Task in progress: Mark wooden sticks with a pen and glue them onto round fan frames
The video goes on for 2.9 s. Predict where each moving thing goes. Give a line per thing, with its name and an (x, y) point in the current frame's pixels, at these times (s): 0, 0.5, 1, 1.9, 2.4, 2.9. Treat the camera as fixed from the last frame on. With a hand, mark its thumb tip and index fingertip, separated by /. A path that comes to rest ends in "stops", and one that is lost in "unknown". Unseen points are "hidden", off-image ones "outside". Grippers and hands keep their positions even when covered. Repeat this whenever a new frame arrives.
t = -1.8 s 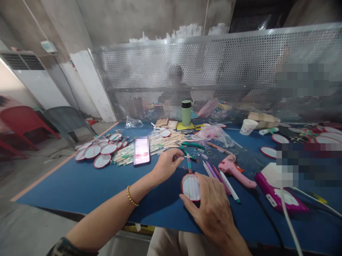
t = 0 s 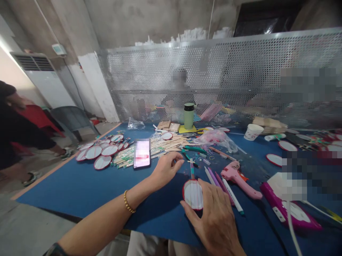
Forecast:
round red-rimmed fan with stick handle: (193, 194) (199, 190) (199, 191) (199, 188) (194, 183) (196, 197)
left hand: (183, 162)/(183, 163) (190, 176)/(188, 188) (191, 187)/(190, 191) (191, 183)/(190, 187) (187, 178)/(185, 184) (184, 190)/(185, 195)
right hand: (183, 198)/(197, 181) (190, 191)/(206, 177) (190, 190)/(205, 175) (199, 195)/(208, 178) (229, 201)/(223, 197) (210, 206)/(210, 192)

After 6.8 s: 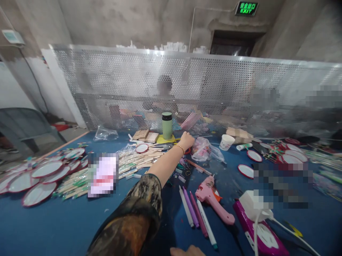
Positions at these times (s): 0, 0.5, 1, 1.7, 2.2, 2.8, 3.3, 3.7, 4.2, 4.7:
round red-rimmed fan frame: hidden (196, 149) (188, 135) (180, 213) (185, 219) (183, 221) stops
green-handled pliers: (166, 179) (166, 179) (166, 179) (166, 179) (166, 179) (158, 166) (167, 162) (161, 165) (147, 172) (147, 172)
left hand: (194, 144)/(194, 139) (193, 150)/(193, 148) (194, 130)/(192, 130) (174, 228)/(173, 223) (165, 177)/(165, 179) (160, 168)/(162, 167) (168, 162)/(168, 155) unknown

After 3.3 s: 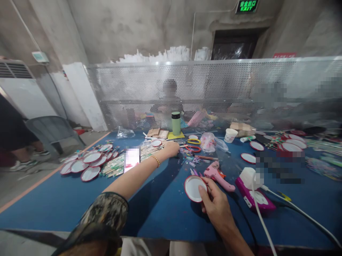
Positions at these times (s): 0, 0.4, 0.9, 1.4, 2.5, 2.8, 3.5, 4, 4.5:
green-handled pliers: (181, 146) (178, 146) (172, 146) stops

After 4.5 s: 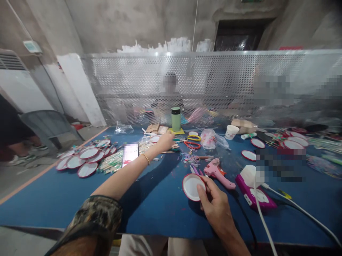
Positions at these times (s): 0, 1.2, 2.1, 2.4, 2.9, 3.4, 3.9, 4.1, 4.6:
round red-rimmed fan frame: (193, 187) (194, 188) (192, 189) (193, 189) (192, 190) (192, 189) (192, 190) (184, 211) (182, 228)
long pinkish-brown pen: (203, 157) (203, 157) (203, 157) (203, 157) (203, 157) (203, 150) (204, 144) (215, 158) (231, 203)
left hand: (176, 144)/(176, 142) (194, 164)/(197, 167) (155, 132)/(159, 130) (202, 156)/(203, 157) (207, 150)/(205, 153) (207, 158)/(207, 158) (204, 134)/(205, 139) (210, 145)/(208, 151) (219, 189)/(219, 196)
right hand: (198, 184)/(195, 179) (198, 185)/(194, 180) (196, 186)/(192, 181) (197, 186)/(193, 181) (198, 186)/(192, 180) (197, 185)/(192, 179) (196, 187)/(191, 179) (188, 203)/(181, 198) (184, 220)/(176, 218)

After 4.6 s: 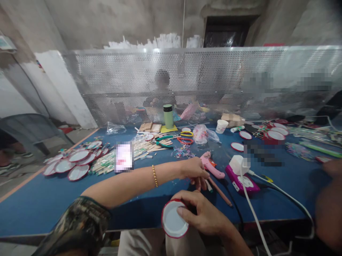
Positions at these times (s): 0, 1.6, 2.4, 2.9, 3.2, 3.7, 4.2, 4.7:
round red-rimmed fan frame: (175, 218) (176, 201) (184, 182) (179, 184) (182, 181) (171, 169) (169, 172) (164, 159)
left hand: (210, 179)/(209, 186) (180, 143)/(182, 145) (179, 151)/(179, 153) (177, 148)/(180, 150) (176, 147)/(178, 152) (174, 166)/(172, 173) (169, 174)/(168, 181) (162, 164)/(168, 167)
right hand: (176, 211)/(170, 210) (177, 192)/(173, 195) (184, 177)/(182, 175) (179, 179)/(178, 178) (183, 177)/(183, 174) (177, 162)/(178, 162) (170, 171)/(170, 176) (162, 176)/(164, 183)

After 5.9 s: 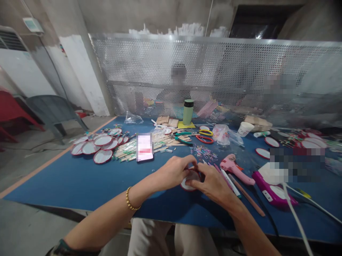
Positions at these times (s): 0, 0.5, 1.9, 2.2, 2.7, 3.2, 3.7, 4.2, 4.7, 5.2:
round red-rimmed fan frame: (190, 178) (189, 165) (194, 160) (195, 164) (194, 160) (194, 159) (192, 161) stops
left hand: (189, 170)/(196, 169) (187, 157)/(190, 156) (190, 154)/(188, 151) (190, 158)/(189, 154) (188, 156)/(187, 152) (187, 158)/(188, 155) (185, 157)/(186, 154) stops
right hand: (187, 178)/(191, 176) (196, 161)/(192, 165) (193, 171)/(191, 167) (203, 158)/(196, 158) (202, 160)/(201, 157) (189, 167)/(187, 171) (187, 174)/(186, 177) (187, 173)/(186, 178) (188, 173)/(186, 178) (190, 175)/(191, 181)

